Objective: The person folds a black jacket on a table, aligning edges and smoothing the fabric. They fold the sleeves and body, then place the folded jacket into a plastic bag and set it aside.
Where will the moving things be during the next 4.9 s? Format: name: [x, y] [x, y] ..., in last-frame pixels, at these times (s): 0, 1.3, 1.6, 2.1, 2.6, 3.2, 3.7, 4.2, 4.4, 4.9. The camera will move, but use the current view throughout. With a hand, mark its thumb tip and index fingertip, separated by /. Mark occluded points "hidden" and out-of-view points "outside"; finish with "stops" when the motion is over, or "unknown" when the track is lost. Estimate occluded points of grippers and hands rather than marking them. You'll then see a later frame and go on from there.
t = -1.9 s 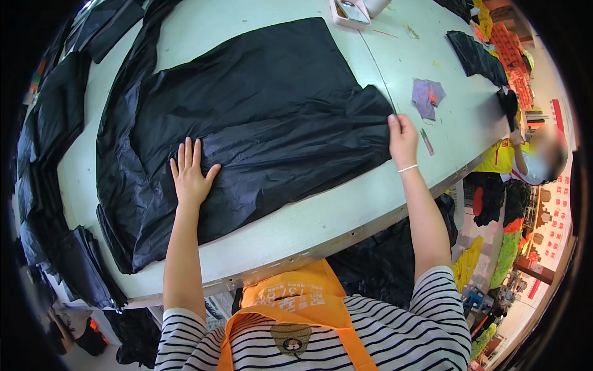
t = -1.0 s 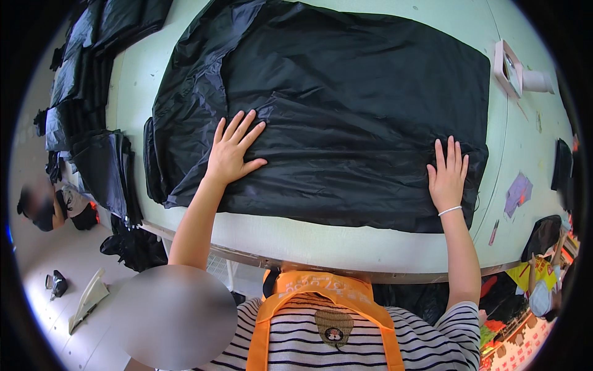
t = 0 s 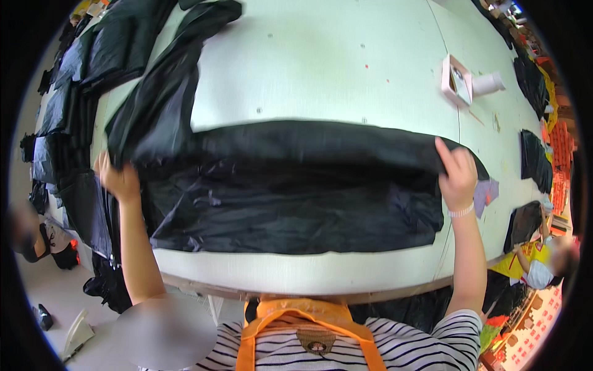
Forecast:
black jacket: [292, 181] [256, 204] [237, 210] [220, 237] [290, 257] [333, 225] [348, 226] [348, 226] [313, 227] [279, 234]
left hand: [126, 151]/[116, 144] [190, 254]/[185, 244] [192, 253]/[190, 244] [157, 222]/[153, 210] [144, 189]/[146, 185] [271, 231]/[260, 196] unknown
right hand: [447, 167]/[439, 139] [249, 104]/[245, 97] [259, 60]/[262, 46] [517, 337]/[533, 321] [515, 307]/[519, 287] [448, 241]/[435, 234] [418, 269]/[422, 259] [402, 214]/[415, 191] [417, 212]/[442, 206] [388, 233]/[409, 202]

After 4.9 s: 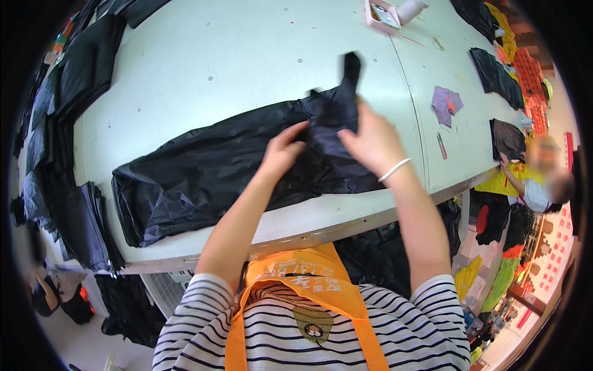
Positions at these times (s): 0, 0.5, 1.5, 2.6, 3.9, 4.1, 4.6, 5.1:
black jacket: [246, 162] [217, 167] [234, 169] [227, 156] [223, 178] stops
pink thread snips: [442, 146] [442, 146] [442, 146] [344, 185] [410, 155] [414, 159] stops
left hand: [301, 146]/[306, 128] [254, 135]/[264, 143] [284, 171]/[275, 134] [324, 164]/[324, 161] [254, 249]/[244, 252] [224, 201]/[209, 184] [171, 182]/[152, 167] [102, 214]/[88, 215]
right hand: [345, 132]/[355, 102] [289, 132]/[290, 111] [301, 112]/[299, 95] [333, 192]/[335, 180] [406, 157]/[412, 151] [389, 142]/[398, 128] [178, 145]/[166, 122] [53, 174]/[57, 177]

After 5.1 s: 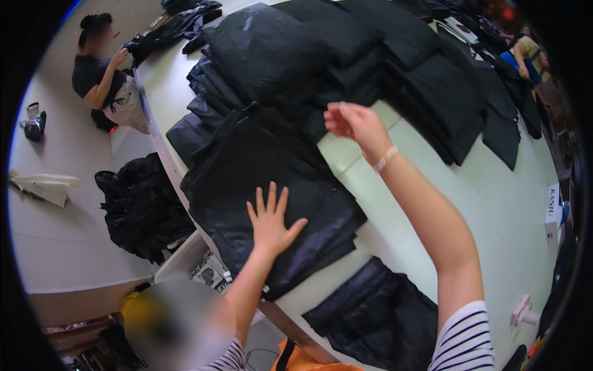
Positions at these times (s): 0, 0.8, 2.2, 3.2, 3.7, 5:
black jacket: [380, 320] [380, 320] [402, 316] [414, 325] [406, 338] [403, 338]
folded black pants: [264, 51] [380, 271] [435, 349] hidden hidden hidden
left hand: [304, 222]/[285, 190] [289, 229]/[346, 231] [412, 367]/[416, 354] outside/[412, 368] outside/[391, 355] outside/[391, 357]
right hand: [342, 107]/[331, 111] [462, 295]/[453, 268] [432, 360]/[447, 348] [444, 361]/[448, 357] outside outside

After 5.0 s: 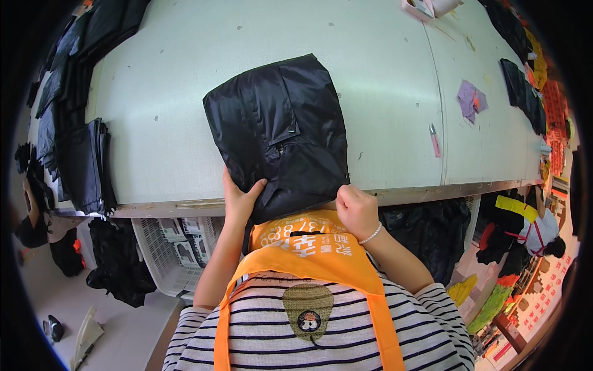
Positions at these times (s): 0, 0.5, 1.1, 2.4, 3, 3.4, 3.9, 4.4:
black jacket: [280, 134] [281, 136] [279, 136] [175, 112] [178, 114] [220, 102] [261, 159] [202, 186]
black zippered plastic bag: [85, 167] [85, 167] [85, 167] [85, 167] [80, 173] [132, 144] [166, 137] [137, 136]
left hand: [264, 181]/[232, 159] [266, 181]/[230, 162] [239, 168]/[240, 170] [197, 161]/[196, 145] [103, 158]/[101, 151] [181, 161]/[182, 146] [192, 153]/[190, 149] [155, 160]/[157, 156]
right hand: [341, 194]/[346, 196] [346, 190]/[347, 164] [317, 129]/[347, 114] [180, 149]/[189, 119] [190, 142]/[183, 122] [212, 124]/[227, 110] [253, 199]/[267, 173] [211, 208]/[205, 187]

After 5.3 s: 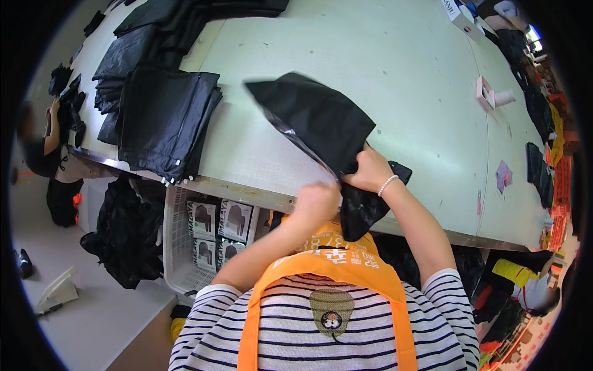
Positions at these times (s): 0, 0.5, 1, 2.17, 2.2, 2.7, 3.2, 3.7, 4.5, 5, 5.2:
black jacket: [366, 199] [360, 196] [340, 204] [329, 117] [331, 117] [374, 100] [386, 120] hidden hidden hidden hidden
black zippered plastic bag: [315, 119] [281, 125] [374, 111] [327, 107] [329, 107] [341, 123] [366, 115] [357, 108] [358, 119] [367, 118] [371, 123]
left hand: [330, 188]/[323, 190] [352, 149]/[347, 143] [307, 169]/[308, 136] [321, 173]/[316, 165] [324, 181]/[320, 169] [331, 105]/[369, 67] [358, 151]/[387, 116] [348, 145]/[382, 130] [351, 157]/[364, 153] [374, 152]/[385, 142] [379, 161]/[392, 144]
right hand: [348, 179]/[356, 165] [328, 176]/[335, 165] [350, 143]/[364, 122] [335, 159]/[329, 157] [336, 157]/[329, 155] [351, 156]/[342, 160] [370, 165]/[375, 162] [351, 156]/[351, 152] [379, 185]/[380, 182] [346, 185]/[343, 183] [356, 188]/[355, 188]

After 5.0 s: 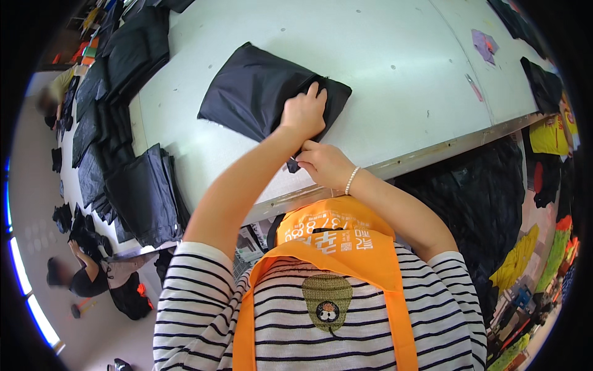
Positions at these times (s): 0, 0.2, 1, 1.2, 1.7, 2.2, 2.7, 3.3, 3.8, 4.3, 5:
black zippered plastic bag: [269, 97] [273, 100] [291, 111] [287, 120] [290, 141] [284, 141] [284, 137] [281, 140] [287, 142] [293, 143] [292, 141]
left hand: [315, 113]/[320, 96] [325, 119]/[327, 93] [326, 106]/[331, 80] [330, 123]/[323, 90] [316, 129]/[312, 94] [326, 133]/[312, 99] [346, 132]/[326, 101] [305, 110]/[283, 90] [302, 94]/[299, 88] [301, 86]/[299, 89] [300, 81]/[298, 88]
right hand: [302, 166]/[300, 164] [312, 163]/[312, 163] [345, 122]/[351, 114] [351, 112]/[353, 108] [330, 118]/[332, 116] [328, 103]/[330, 102] [351, 121]/[348, 110] [328, 103]/[331, 90] [302, 97]/[304, 97] [312, 92]/[311, 90] [305, 81]/[304, 81]

